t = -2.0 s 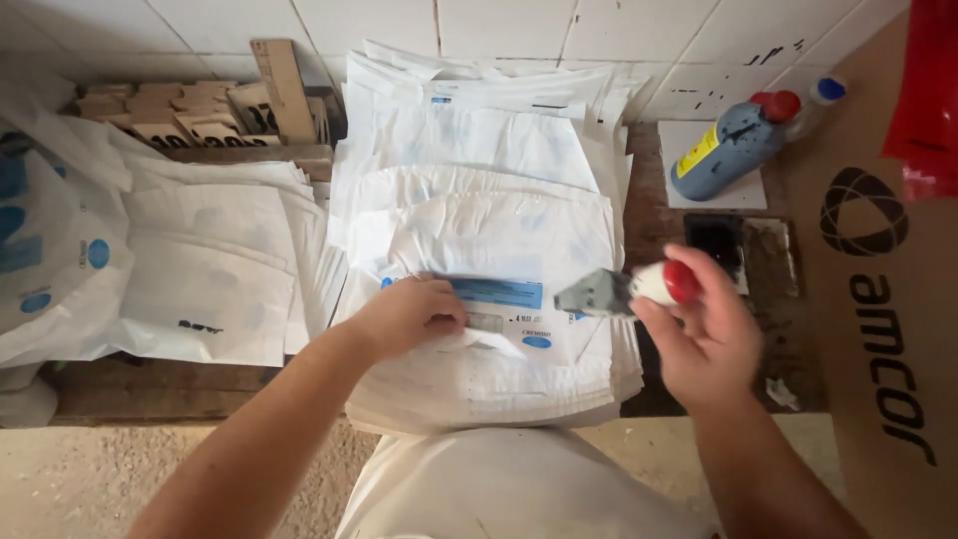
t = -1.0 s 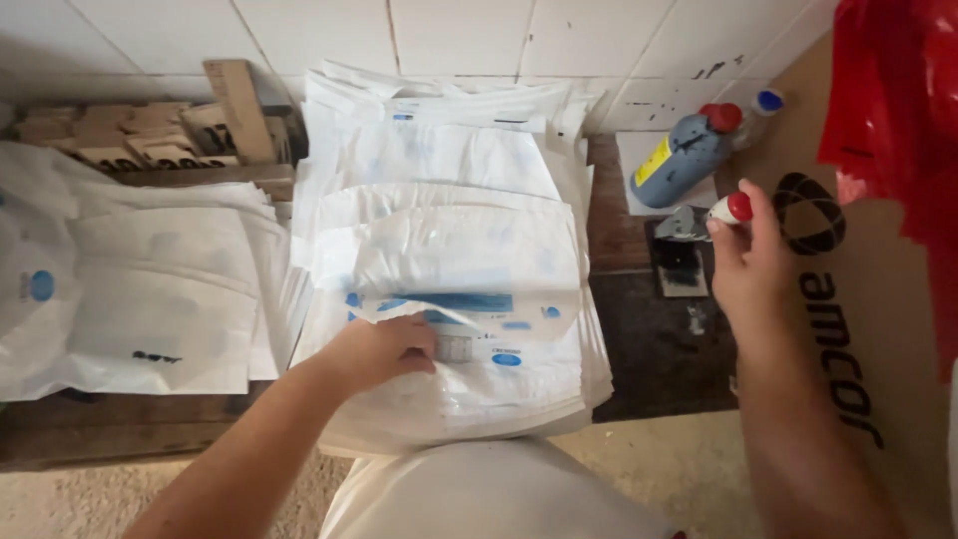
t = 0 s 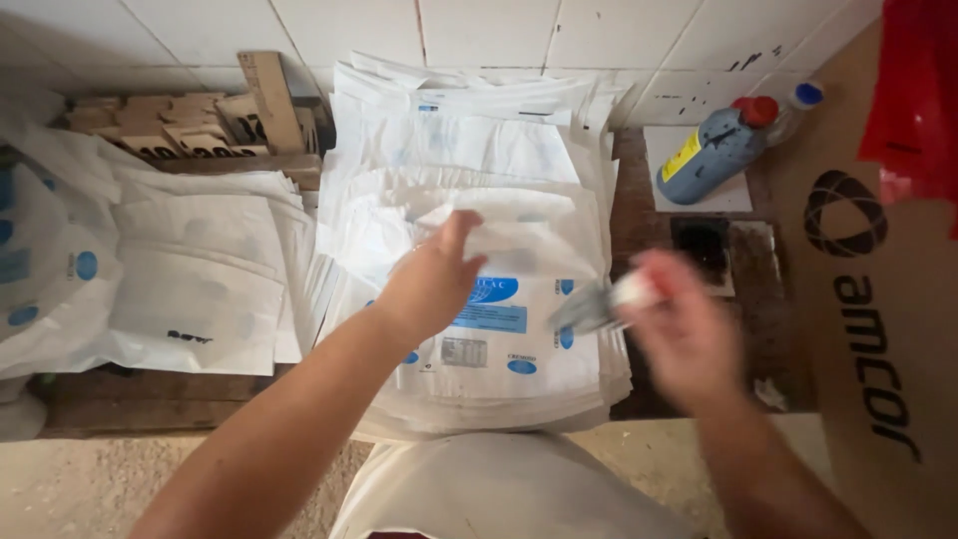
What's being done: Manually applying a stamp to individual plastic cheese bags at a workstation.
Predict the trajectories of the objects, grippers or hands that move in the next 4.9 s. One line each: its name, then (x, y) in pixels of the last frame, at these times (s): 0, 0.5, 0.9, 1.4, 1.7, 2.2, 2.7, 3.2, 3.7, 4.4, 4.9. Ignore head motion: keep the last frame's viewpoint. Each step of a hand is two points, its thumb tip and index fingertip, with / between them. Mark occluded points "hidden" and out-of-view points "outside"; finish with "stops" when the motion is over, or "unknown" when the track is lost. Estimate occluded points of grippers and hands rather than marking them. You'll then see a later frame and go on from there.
hand stamp with red-capped white handle: (606, 302) (537, 307) (645, 314) (685, 346) (667, 355) (549, 360) (553, 305) (609, 380) (560, 375) (691, 262) (733, 220)
white plastic cheese bag with blue print: (482, 232) (486, 252) hidden hidden hidden hidden hidden hidden hidden hidden hidden
white plastic cheese bag with blue print: (476, 337) (476, 337) (476, 337) (473, 346) (461, 336) (477, 258) (468, 254) hidden hidden hidden hidden
white plastic cheese bag with blue print: hidden hidden hidden hidden hidden (454, 336) (454, 336) (459, 331) (478, 276) hidden hidden
white plastic cheese bag with blue print: hidden hidden hidden hidden hidden hidden hidden hidden (461, 347) (473, 348) (489, 324)
left hand: (481, 263)/(475, 223) (437, 380)/(452, 349) (429, 403)/(457, 358) (403, 386)/(426, 356) (407, 353)/(401, 356) (399, 249)/(406, 235) (411, 396)/(447, 339) (430, 376)/(447, 351) (446, 291)/(444, 293) (422, 393)/(455, 367) (455, 376)/(441, 366)
right hand: (625, 313)/(647, 261) (542, 313)/(557, 271) (670, 328)/(695, 281) (710, 358)/(739, 318) (694, 365)/(721, 326) (557, 375)/(581, 336) (567, 319)/(594, 279) (630, 396)/(666, 361) (566, 401)/(601, 361) (703, 274)/(732, 234) (741, 224)/(763, 191)

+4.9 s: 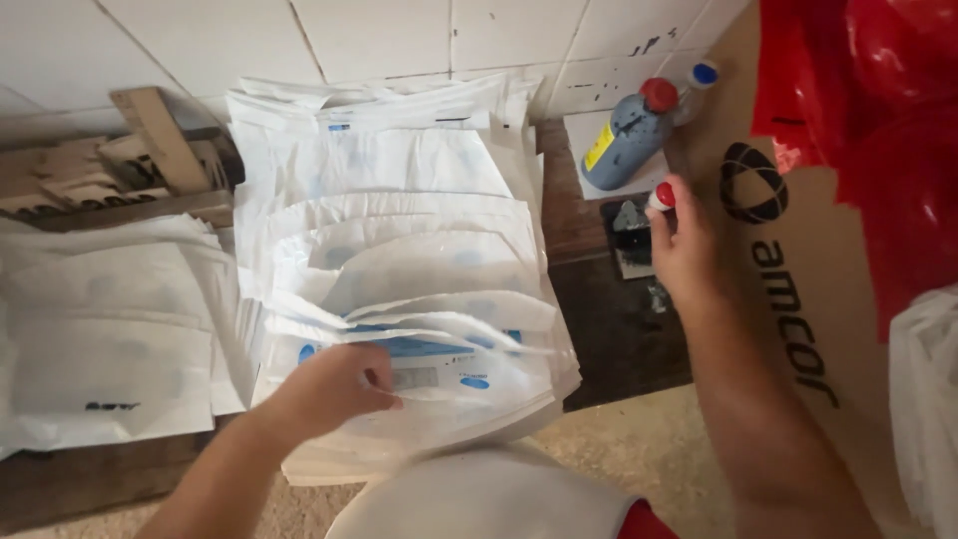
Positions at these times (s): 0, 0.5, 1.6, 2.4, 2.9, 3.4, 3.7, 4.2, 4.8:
hand stamp with red-capped white handle: (645, 208) (657, 199) (553, 350) (534, 324) (484, 380) (519, 306) (668, 227) (646, 205) (493, 366)
white plastic cheese bag with blue print: (427, 344) (415, 247) (406, 267) hidden hidden hidden hidden hidden hidden
white plastic cheese bag with blue print: hidden (410, 353) (397, 352) (406, 359) (405, 262) hidden hidden hidden hidden
white plastic cheese bag with blue print: hidden hidden hidden hidden (398, 381) (411, 373) (416, 370) (422, 271) (399, 282)
left hand: (396, 406)/(379, 398) (350, 266)/(345, 229) (379, 354)/(387, 353) (379, 435)/(405, 389) (339, 266)/(337, 259) (375, 445)/(404, 405) (379, 407)/(393, 398) (350, 271)/(348, 272) (398, 358)/(392, 259)
right hand: (653, 211)/(668, 177) (660, 199)/(693, 166) (573, 367)/(602, 319) (559, 334)/(582, 286) (486, 401)/(504, 355) (529, 322)/(554, 273) (677, 232)/(707, 194) (647, 213)/(664, 177) (497, 384)/(505, 340)

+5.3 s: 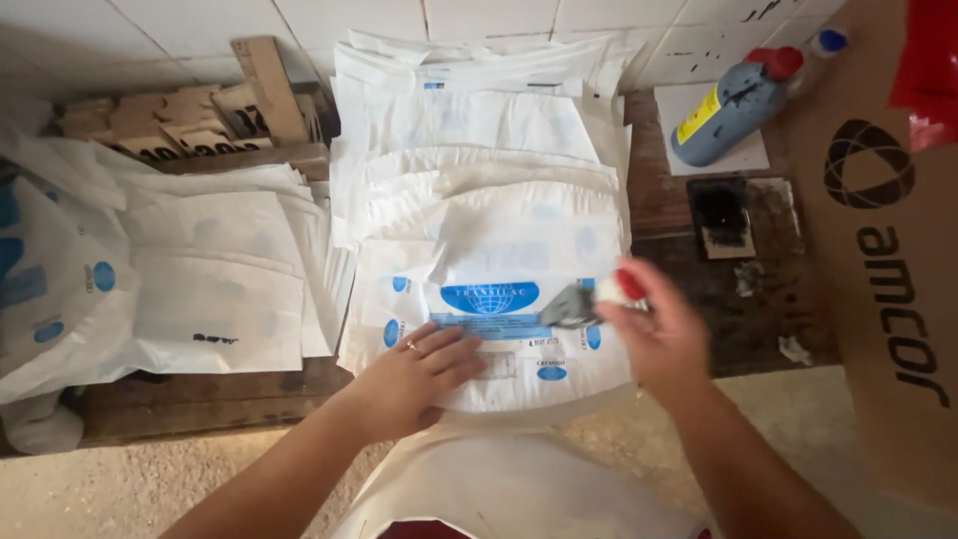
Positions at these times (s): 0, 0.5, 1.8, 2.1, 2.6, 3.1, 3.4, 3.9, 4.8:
hand stamp with red-capped white handle: (591, 296) (707, 332) (749, 180) (757, 174) (750, 171) (532, 298) (592, 258) (557, 313) (570, 329)
white plastic cheese bag with blue print: (491, 344) (491, 340) (493, 236) hidden hidden hidden hidden hidden hidden
white plastic cheese bag with blue print: hidden hidden (488, 321) (497, 307) (492, 261) (486, 241) hidden hidden hidden
white plastic cheese bag with blue print: hidden hidden hidden hidden (493, 324) (493, 324) (483, 315) (484, 250) hidden
left hand: (444, 408)/(486, 366) (446, 377)/(431, 369) (463, 355)/(480, 311) (467, 317)/(476, 313) (458, 280)/(446, 289) (472, 274)/(477, 257) (461, 351)/(476, 317) (461, 255)/(455, 251) (463, 284)/(468, 278)
right hand: (602, 319)/(626, 271) (732, 341)/(763, 298) (753, 187)/(797, 142) (762, 181)/(789, 139) (759, 175)/(777, 139) (533, 309)/(537, 277) (610, 267)/(633, 218) (560, 333)/(576, 292) (578, 350)/(598, 306)

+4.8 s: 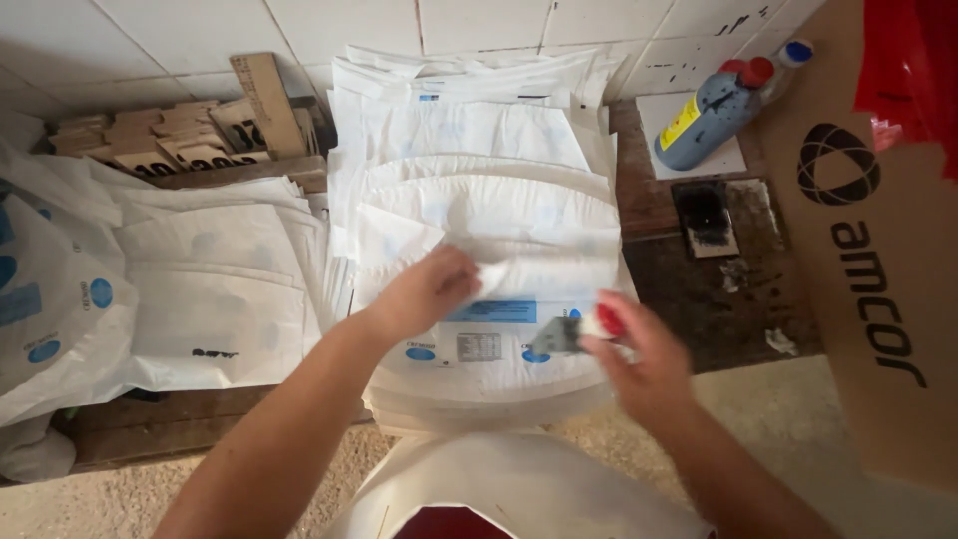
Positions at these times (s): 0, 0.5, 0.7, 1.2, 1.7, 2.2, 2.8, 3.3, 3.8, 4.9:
hand stamp with red-capped white handle: (578, 329) (579, 285) (705, 217) (728, 187) (729, 184) (590, 309) (632, 295) (583, 337) (567, 272) (733, 181)
white plastic cheese bag with blue print: (482, 341) (482, 341) (489, 334) (504, 265) (486, 253) (483, 257) hidden hidden hidden hidden
white plastic cheese bag with blue print: hidden hidden hidden (486, 346) (486, 346) (486, 346) (482, 343) (475, 236) hidden hidden
left hand: (470, 291)/(474, 285) (458, 388)/(481, 351) (470, 371)/(468, 353) (458, 263)/(450, 276) (475, 332)/(493, 270) (469, 367)/(483, 304) (446, 393)/(457, 369) (423, 244)/(422, 251) (478, 370)/(494, 330) (479, 323)/(471, 327)
right hand: (586, 349)/(603, 306) (593, 290)/(611, 246) (717, 224)/(754, 185) (736, 193)/(753, 160) (741, 188)/(753, 155) (595, 324)/(605, 286) (652, 318)/(685, 268) (592, 349)/(611, 312) (574, 280)/(588, 238) (742, 184)/(755, 150)

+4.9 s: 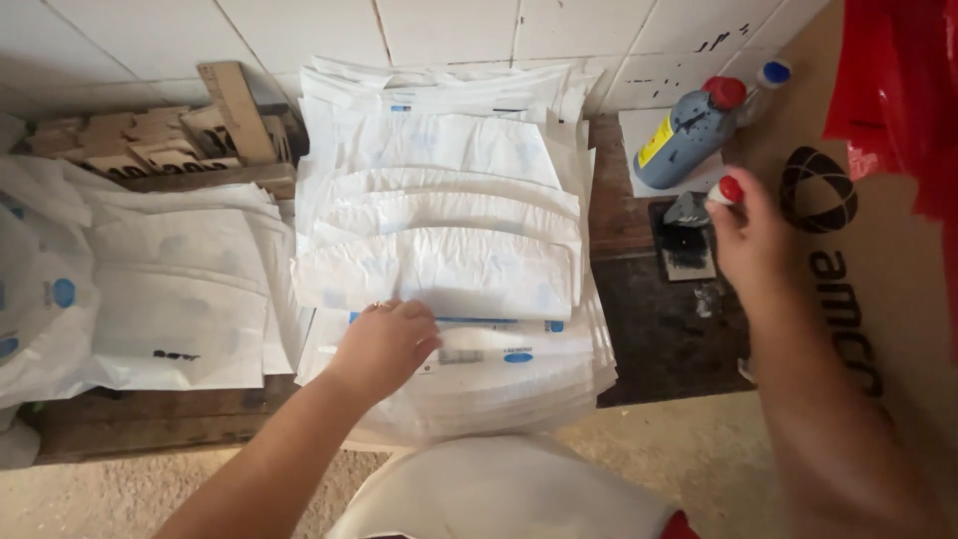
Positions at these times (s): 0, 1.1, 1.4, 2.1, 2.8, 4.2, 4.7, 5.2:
hand stamp with red-capped white handle: (704, 202) (619, 314) (534, 341) (608, 331) (578, 278) (526, 366) (598, 316) (496, 378)
white plastic cheese bag with blue print: hidden (455, 339) (463, 284) hidden hidden hidden hidden hidden
white plastic cheese bag with blue print: hidden hidden hidden hidden hidden (458, 360) (460, 359) (458, 303)
left hand: (436, 337)/(428, 340) (441, 361)/(440, 351) (431, 291)/(427, 285) (456, 354)/(450, 349) (444, 391)/(456, 357) (449, 367)/(458, 339) (432, 394)/(433, 382) (431, 315)/(435, 303)
right hand: (711, 206)/(728, 172) (642, 322)/(671, 273) (537, 358)/(554, 319) (624, 348)/(651, 293) (593, 282)/(616, 237) (534, 379)/(533, 339) (615, 337)/(644, 286) (499, 393)/(501, 360)

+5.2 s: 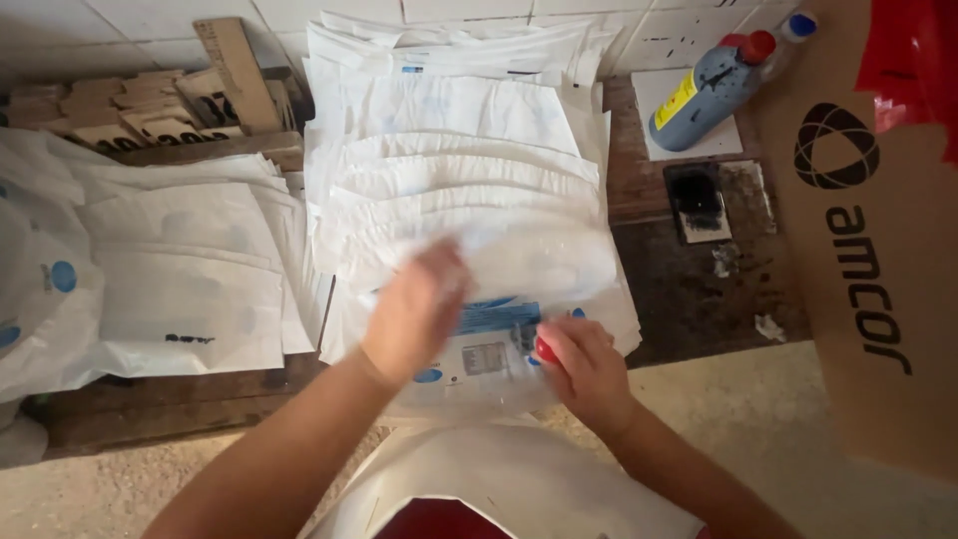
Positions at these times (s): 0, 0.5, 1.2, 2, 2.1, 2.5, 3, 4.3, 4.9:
hand stamp with red-capped white handle: (534, 343) (654, 271) (537, 329) (727, 165) (725, 163) (751, 157) (535, 358) (533, 299) (716, 194)
white plastic cheese bag with blue print: hidden hidden (478, 363) (502, 301) (501, 281) (491, 242) (486, 248) hidden hidden
white plastic cheese bag with blue print: hidden hidden hidden (494, 358) (494, 358) (494, 358) (494, 358) (480, 205) (485, 238)
left hand: (467, 282)/(470, 270) (472, 366)/(478, 355) (491, 407)/(508, 395) (462, 322)/(457, 331) (455, 305)/(447, 299) (499, 330)/(498, 248) (471, 339)/(491, 317) (395, 172)/(388, 167) (461, 330)/(460, 333)
right hand: (538, 358)/(539, 325) (676, 275)/(701, 230) (541, 339)/(537, 302) (737, 171)/(753, 132) (724, 167)/(748, 133) (761, 162)/(794, 120) (546, 369)/(539, 341) (531, 307)/(538, 271) (730, 201)/(769, 159)

